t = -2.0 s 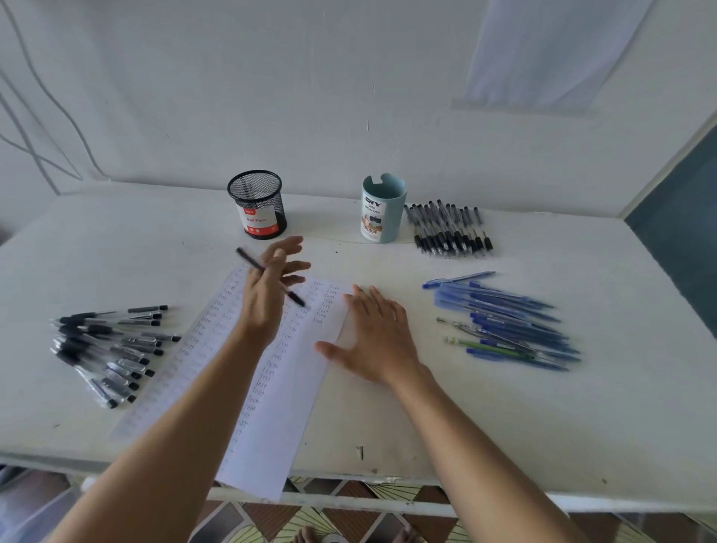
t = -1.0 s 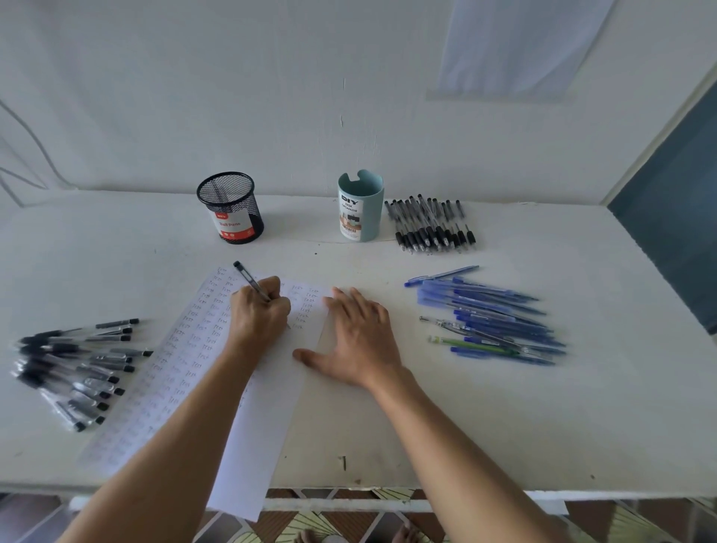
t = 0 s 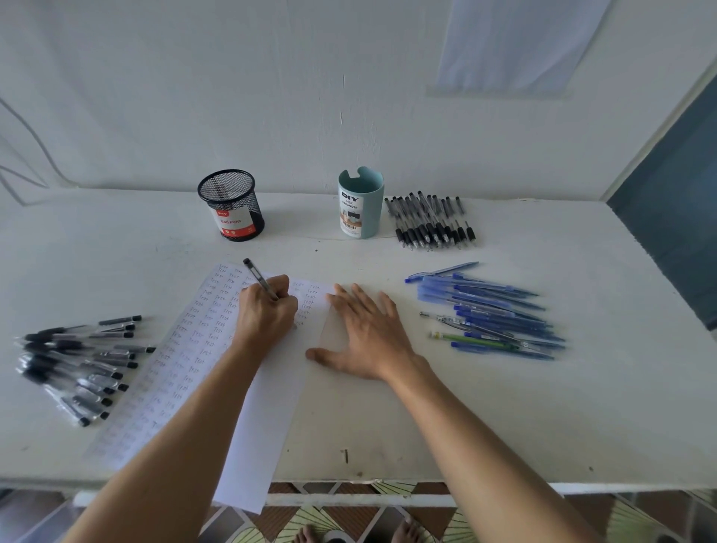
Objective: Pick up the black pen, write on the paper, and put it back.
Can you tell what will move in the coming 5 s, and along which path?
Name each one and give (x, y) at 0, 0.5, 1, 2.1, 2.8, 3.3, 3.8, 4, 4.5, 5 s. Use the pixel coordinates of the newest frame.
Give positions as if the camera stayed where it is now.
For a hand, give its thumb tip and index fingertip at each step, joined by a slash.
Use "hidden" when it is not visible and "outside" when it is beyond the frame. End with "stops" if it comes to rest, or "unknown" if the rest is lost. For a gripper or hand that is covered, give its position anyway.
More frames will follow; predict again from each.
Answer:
black pen: (268, 289) (273, 289) (251, 277) (311, 299) (346, 269) (447, 209) (450, 210) hidden hidden hidden
sheet of paper with writing: (226, 383) (226, 383) (226, 383) (244, 387) stops
left hand: (278, 310)/(275, 304) (283, 310)/(277, 305) (279, 279)/(281, 277) (281, 276)/(269, 277) (265, 289)/(247, 273) (266, 290)/(247, 273) (268, 289)/(249, 273) (266, 289)/(248, 272) (247, 289)/(238, 269) (141, 333)/(129, 315)
right hand: (309, 348)/(330, 289) (309, 348)/(332, 289) (308, 348)/(333, 287) (323, 334)/(336, 286) (346, 280)/(350, 277) (454, 217)/(454, 214) (449, 216)/(454, 222) (432, 219)/(437, 214) (299, 331)/(323, 287) (296, 335)/(322, 285)

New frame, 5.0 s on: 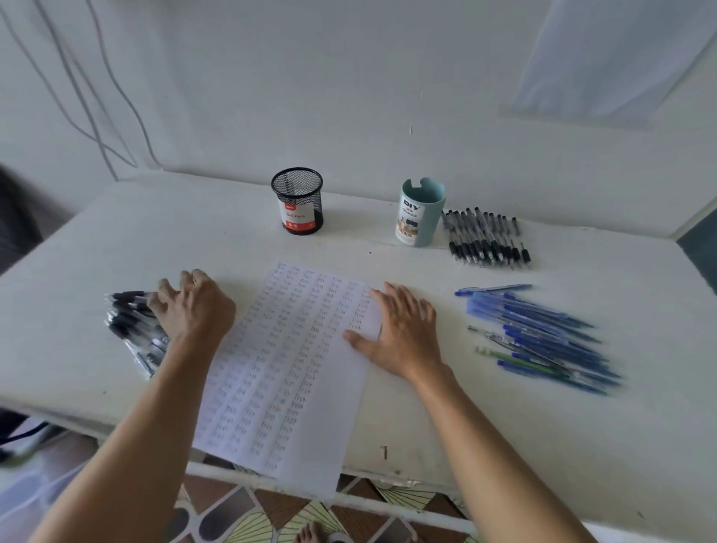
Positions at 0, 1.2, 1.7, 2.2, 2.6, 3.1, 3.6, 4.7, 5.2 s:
black pen: hidden (319, 286) (317, 285) (316, 292) (321, 291) (323, 293) (325, 295) (329, 283) (363, 308)
left hand: (206, 307)/(197, 289) (319, 230)/(337, 229) (353, 278)/(343, 288) (331, 313)/(321, 307) (327, 314)/(323, 306) (327, 313)/(323, 308) (331, 313)/(328, 308) (334, 265)/(337, 279) (335, 271)/(331, 274)
right hand: (346, 329)/(374, 286) (355, 344)/(379, 287) (353, 348)/(378, 289) (354, 348)/(378, 289) (354, 347)/(377, 288) (353, 347)/(378, 289) (353, 348)/(382, 287) (354, 347)/(385, 286) (357, 336)/(383, 287)

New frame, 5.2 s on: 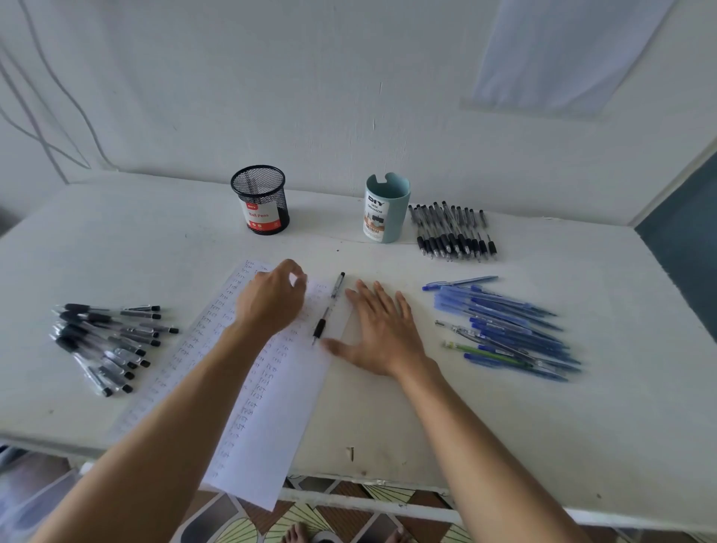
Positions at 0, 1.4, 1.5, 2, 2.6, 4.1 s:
black pen: (329, 308) (482, 228) (482, 226) (488, 235) stops
black pen: (143, 326) (143, 326) (143, 326) (143, 326) hidden (268, 303)
left hand: (300, 271)/(297, 274) (294, 288)/(288, 271) (294, 288)/(287, 270) (295, 287)/(287, 267) (213, 301)/(220, 283) (276, 265)/(281, 248)
right hand: (323, 337)/(350, 285) (475, 239)/(481, 218) (467, 240)/(472, 226) (421, 246)/(428, 230) (328, 326)/(345, 288) (324, 343)/(346, 290)

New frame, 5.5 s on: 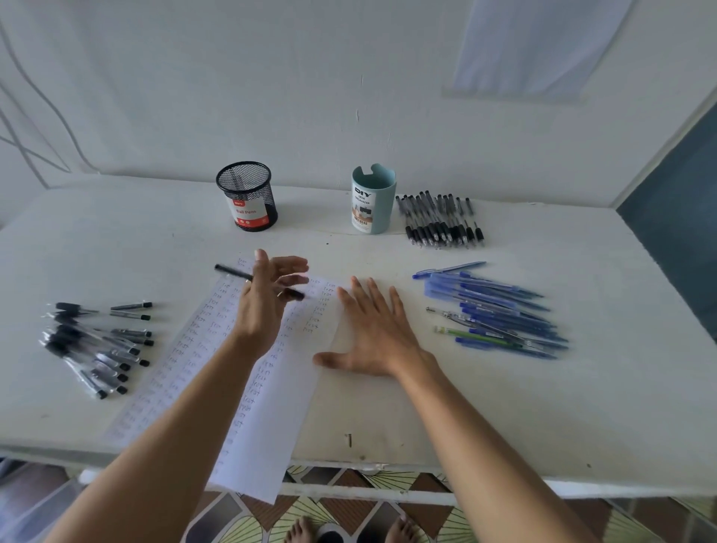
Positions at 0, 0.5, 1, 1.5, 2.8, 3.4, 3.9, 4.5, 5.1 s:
black pen: (263, 283) (266, 295) (274, 296) (275, 295) (275, 285) (316, 293) (321, 298) (358, 254) (453, 205)
left hand: (263, 250)/(304, 268) (294, 314)/(277, 316) (293, 315)/(279, 313) (289, 316)/(281, 311) (274, 258)/(287, 280) (325, 291)/(309, 279) (293, 275)/(281, 256) stops
right hand: (314, 356)/(343, 282) (315, 356)/(343, 281) (314, 356)/(343, 282) (314, 356)/(343, 281) (314, 356)/(343, 282) (315, 355)/(349, 280) (333, 289)/(344, 285) (363, 266)/(367, 265) (459, 221)/(454, 214)

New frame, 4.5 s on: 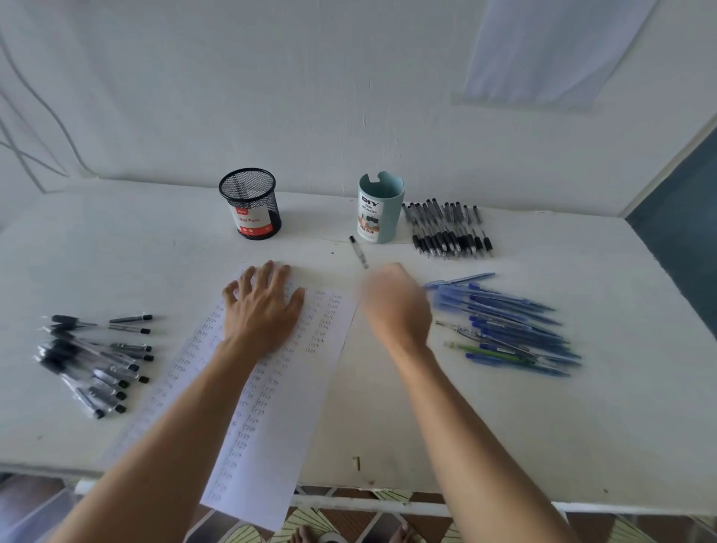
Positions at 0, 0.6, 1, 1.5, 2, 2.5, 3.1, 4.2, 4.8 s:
black pen: (366, 266) (462, 215) hidden hidden hidden hidden hidden hidden hidden
black pen: hidden hidden hidden hidden hidden (159, 293) (249, 315) (269, 317) (272, 318)
left hand: (298, 287)/(285, 267) (298, 288)/(287, 268) (299, 286)/(286, 267) (258, 276)/(266, 265) (146, 328)/(142, 328) (181, 288)/(174, 277) (240, 259)/(255, 266) (284, 336)/(270, 334) (285, 335)/(273, 331)
right hand: (370, 279)/(374, 277) (468, 231)/(463, 223) (442, 232)/(447, 219) (319, 332)/(341, 291) (319, 334)/(338, 296) (314, 356)/(338, 292) (310, 382)/(338, 297) stops

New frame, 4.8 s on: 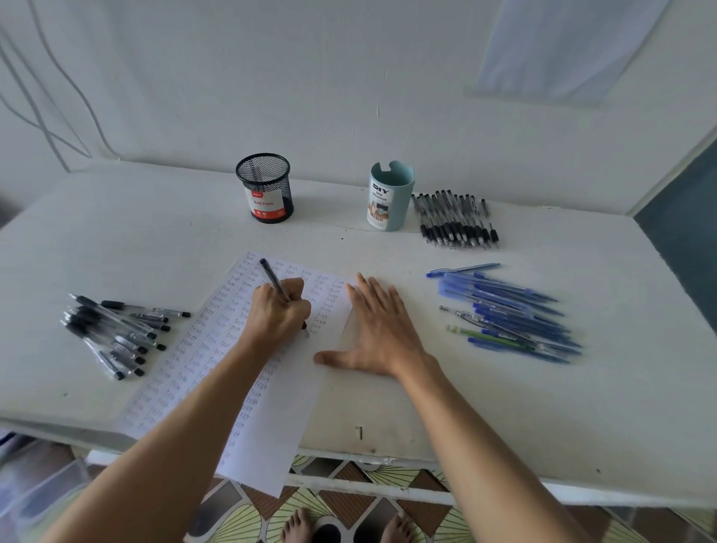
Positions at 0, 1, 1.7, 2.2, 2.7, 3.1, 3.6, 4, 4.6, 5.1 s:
black pen: (283, 294) (287, 296) (300, 288) (327, 296) (327, 295) (389, 261) (470, 216) (463, 211) hidden hidden
left hand: (295, 312)/(284, 307) (302, 314)/(292, 312) (303, 263)/(308, 290) (316, 270)/(305, 267) (294, 275)/(287, 258) (294, 276)/(288, 259) (295, 275)/(290, 259) (295, 275)/(288, 256) (296, 274)/(288, 257) (232, 282)/(245, 270)
right hand: (315, 355)/(351, 277) (315, 355)/(352, 277) (324, 338)/(356, 281) (337, 318)/(358, 279) (323, 299)/(334, 294) (396, 273)/(396, 276) (475, 225)/(473, 231) (464, 220)/(473, 224) (335, 294)/(345, 271) (312, 324)/(333, 284)

